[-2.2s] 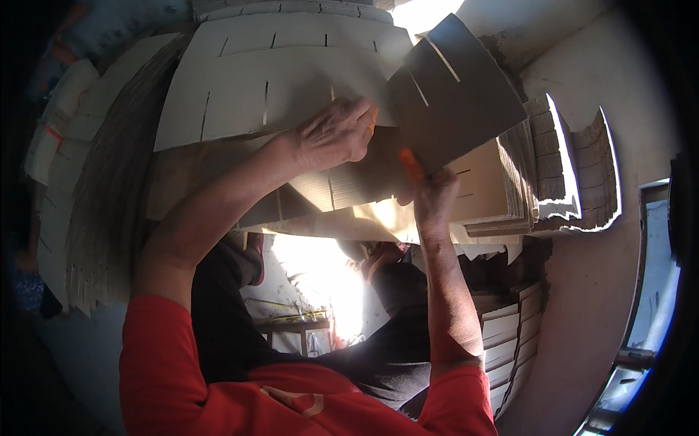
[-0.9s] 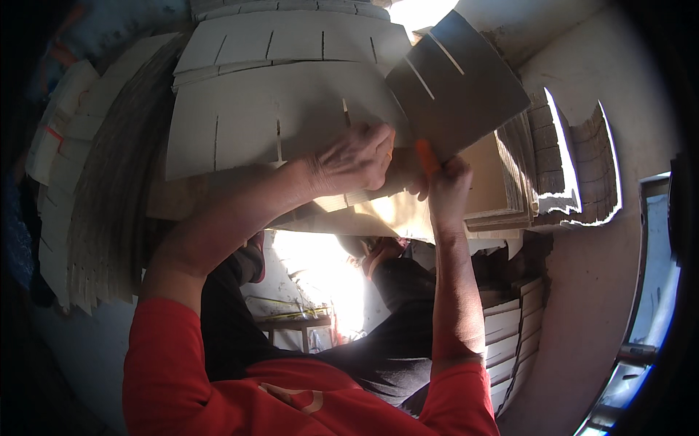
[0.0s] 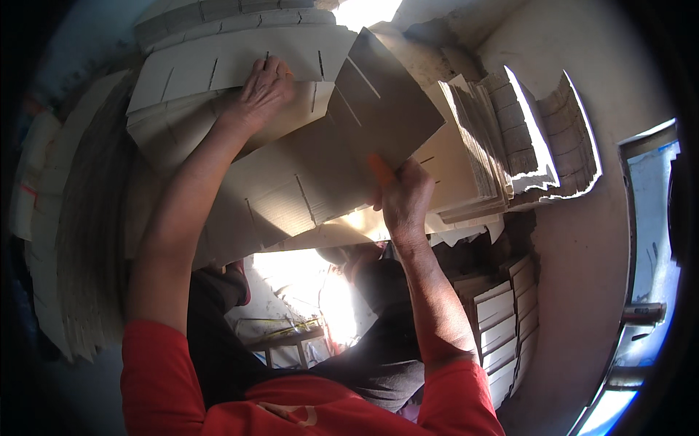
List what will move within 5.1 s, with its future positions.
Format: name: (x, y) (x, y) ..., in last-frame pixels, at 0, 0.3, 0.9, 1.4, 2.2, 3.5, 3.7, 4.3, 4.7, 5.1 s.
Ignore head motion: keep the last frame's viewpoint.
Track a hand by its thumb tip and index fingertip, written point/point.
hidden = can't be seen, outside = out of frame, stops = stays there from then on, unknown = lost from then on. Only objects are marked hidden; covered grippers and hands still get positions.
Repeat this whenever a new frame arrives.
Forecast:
short slotted cardboard piece: (384, 107) (381, 109) (388, 104) (382, 110) (386, 111) (378, 116) (382, 110) (388, 150) (390, 201) (388, 173)
slotted cardboard divider assembly: (289, 191) (283, 193) (282, 185) (295, 205) hidden (289, 189) (292, 190) (287, 199) (274, 162) (287, 165)
long slotted cardboard strip: (284, 169) (276, 166) (274, 164) hidden hidden hidden hidden (288, 220) (273, 167) (292, 168)
long slotted cardboard strip: (235, 63) (226, 74) (228, 95) (230, 137) (243, 184) (280, 168) (281, 173) (285, 191) (272, 136) (286, 144)
long slotted cardboard strip: hidden hidden hidden (231, 61) (231, 61) (229, 82) (229, 108) (284, 159) (241, 142) (263, 143)
left hand: (274, 88)/(280, 75) (280, 83)/(284, 81) (296, 105)/(301, 98) (309, 142)/(311, 138) (335, 196)/(337, 182) (297, 88)/(306, 78) (308, 113)/(316, 102) (281, 136)/(282, 107) (235, 182)/(222, 130) (275, 167)/(251, 110)
right hand: (374, 159)/(376, 153) (368, 160)/(371, 166) (377, 159)/(375, 164) (380, 160)/(384, 161) (385, 156)/(387, 161) (375, 163)/(381, 161) (373, 164)/(401, 131) (389, 109)/(378, 71) (361, 109)/(363, 86) (419, 210)/(424, 175)

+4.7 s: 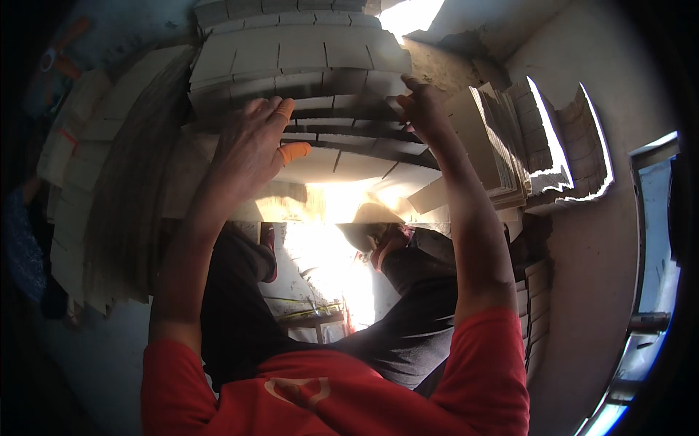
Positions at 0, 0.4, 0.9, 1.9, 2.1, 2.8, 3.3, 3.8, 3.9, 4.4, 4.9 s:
short slotted cardboard piece: (424, 180) (422, 159) (434, 168) (423, 168) stops
slotted cardboard divider assembly: (328, 136) (337, 142) (342, 141) (319, 149) (324, 149) (313, 150) (315, 159) (304, 153) (310, 153) stops
long slotted cardboard strip: (328, 140) (342, 144) (343, 144) (320, 144) (320, 144) (320, 144) (313, 157) (304, 162) stops
long slotted cardboard strip: (328, 114) (337, 124) (344, 124) (307, 128) stops
long slotted cardboard strip: (322, 102) (336, 108) (350, 115) (306, 119) (306, 119) (306, 119) (306, 119) (286, 115) (292, 113) (295, 108) (300, 103)
short slotted cardboard piece: hidden (469, 137) (471, 142) (488, 99) (448, 116) (414, 121) (404, 121) (393, 114) (391, 120) (390, 125) (371, 132)
left hand: (296, 145)/(290, 101) (327, 142)/(308, 93) (314, 157)/(317, 139) (309, 181)/(309, 166) (313, 179)/(314, 167) (314, 174)/(313, 162) (291, 155)/(296, 148) (289, 111)/(288, 101) (292, 102)/(291, 91) (288, 102)/(293, 101) (286, 102)/(291, 94)
right hand: (402, 101)/(404, 83) (447, 193)/(453, 161) (476, 171)/(490, 158) (527, 136)/(543, 111) (495, 149)/(511, 109) (458, 156)/(471, 116) (453, 159)/(466, 115) (446, 156)/(459, 111) (446, 157)/(461, 114) (441, 157)/(451, 110) (411, 176)/(402, 118)

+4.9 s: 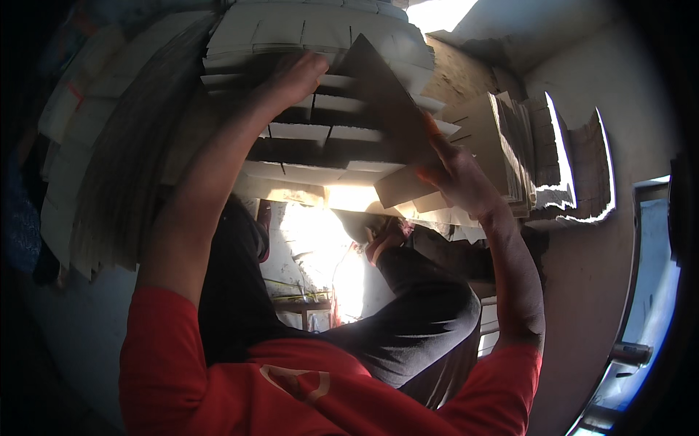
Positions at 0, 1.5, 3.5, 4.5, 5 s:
slotted cardboard divider assembly: (328, 131) (333, 135) (324, 133) (339, 137) (301, 139)
short slotted cardboard piece: (393, 120) (389, 147) stops
short slotted cardboard piece: (478, 136) (533, 93) (327, 140) (337, 213) (337, 213)
short slotted cardboard piece: hidden hidden (470, 143) (480, 137) (416, 79)
left hand: (307, 79)/(313, 72) (293, 176)/(294, 155) (300, 176)/(309, 166) (272, 181)/(262, 152) (266, 183)/(262, 166)
right hand: (425, 172)/(425, 112) (544, 145)/(557, 139) (362, 191)/(354, 142) (511, 161)/(515, 163) (488, 127)/(502, 104)

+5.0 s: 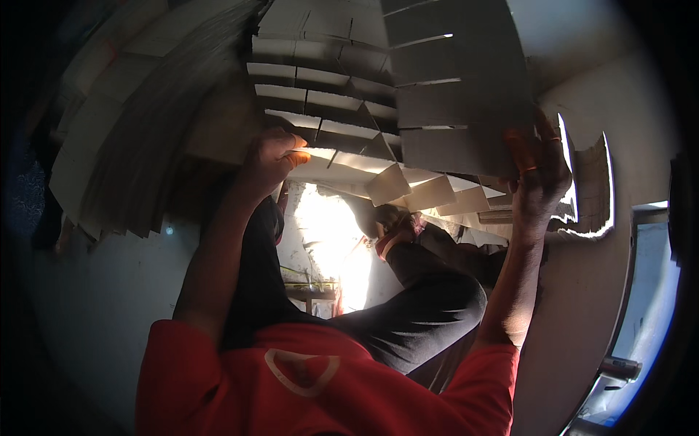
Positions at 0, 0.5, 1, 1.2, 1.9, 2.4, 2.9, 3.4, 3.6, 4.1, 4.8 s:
short slotted cardboard piece: (464, 199) (464, 199) (464, 199) (464, 199) (464, 199) (459, 147) hidden hidden hidden hidden hidden
slotted cardboard divider assembly: (344, 125) (304, 115) (301, 115) (300, 115) (374, 120) (363, 125) (425, 166) (455, 251) (505, 295) (488, 357) (496, 331)
short slotted cardboard piece: (428, 191) (428, 191) (428, 191) (428, 191) (428, 191) (429, 142) hidden hidden hidden hidden hidden
short slotted cardboard piece: (459, 87) (366, 91) (361, 92) (354, 93) (317, 103) (328, 132) hidden hidden hidden hidden hidden
left hand: (305, 161)/(303, 145) (311, 163)/(309, 148) (313, 163)/(312, 147) (313, 164)/(313, 148) (314, 160)/(312, 147) (312, 158)/(317, 124) (317, 113)/(339, 93) (368, 198)/(394, 182) (431, 261)/(463, 229) (368, 226)/(388, 210) (223, 179)/(210, 146)
right hand: (516, 134)/(528, 117) (420, 131)/(433, 92) (417, 124)/(428, 83) (409, 130)/(412, 94) (346, 154)/(347, 113) (366, 122)/(392, 88) (355, 145)/(368, 136) (403, 250)/(419, 225) (495, 317)/(516, 299) (470, 382)/(480, 377) (481, 356)/(483, 355)

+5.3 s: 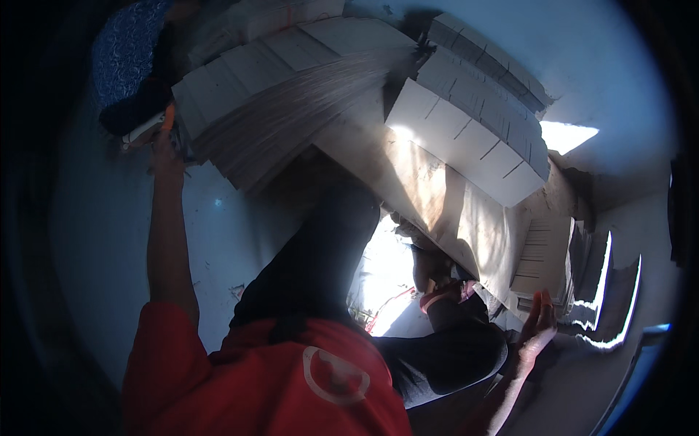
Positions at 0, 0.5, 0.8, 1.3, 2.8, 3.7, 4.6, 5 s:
stack of flattened cardboard dividers: (284, 93) (287, 95) (292, 93) (241, 138) (545, 381) (523, 435) outside outside
left hand: (170, 111)/(172, 116) (214, 147)/(221, 144) (238, 156)/(240, 147) (173, 205)/(180, 196) (489, 212)/(492, 206) (558, 347)/(558, 339) (472, 356)/(498, 336) (473, 356)/(497, 333)
right hand: (538, 300)/(544, 294) (365, 162)/(366, 151) (341, 141)/(346, 142) (332, 147)/(300, 142) (506, 425)/(512, 419) outside outside outside

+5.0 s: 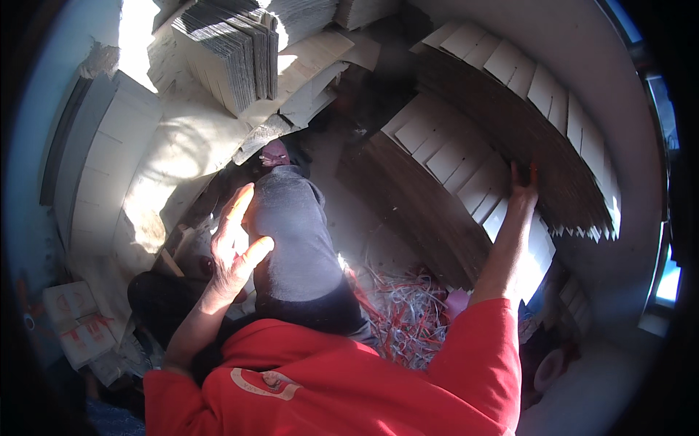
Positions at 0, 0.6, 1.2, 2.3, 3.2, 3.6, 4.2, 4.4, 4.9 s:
stack of flattened cardboard dividers: (530, 120) (519, 115) (530, 118) (494, 120) stops
short slotted cardboard piece: (205, 71) (205, 71) (205, 71) (208, 68) (129, 41) (99, 71) (96, 81) (94, 84) (105, 110)
long slotted cardboard strip: (74, 158) (74, 158) (74, 158) (74, 158) (85, 165) (92, 197) (98, 206) (103, 213) (111, 243)
left hand: (269, 240)/(245, 192) (262, 248)/(239, 200) (255, 254)/(237, 206) (130, 235)/(119, 233) (92, 147)/(93, 146) (92, 161)/(88, 153) (105, 172)/(102, 166) (110, 175)/(104, 166) (140, 207)/(130, 197)
right hand: (534, 164)/(533, 159) (464, 130)/(467, 127) (466, 124)/(477, 116) (239, 59)/(239, 37) (161, 56)/(169, 49) (132, 131)/(137, 121) (128, 141)/(129, 136) (124, 149)/(130, 140) (117, 150)/(124, 148)

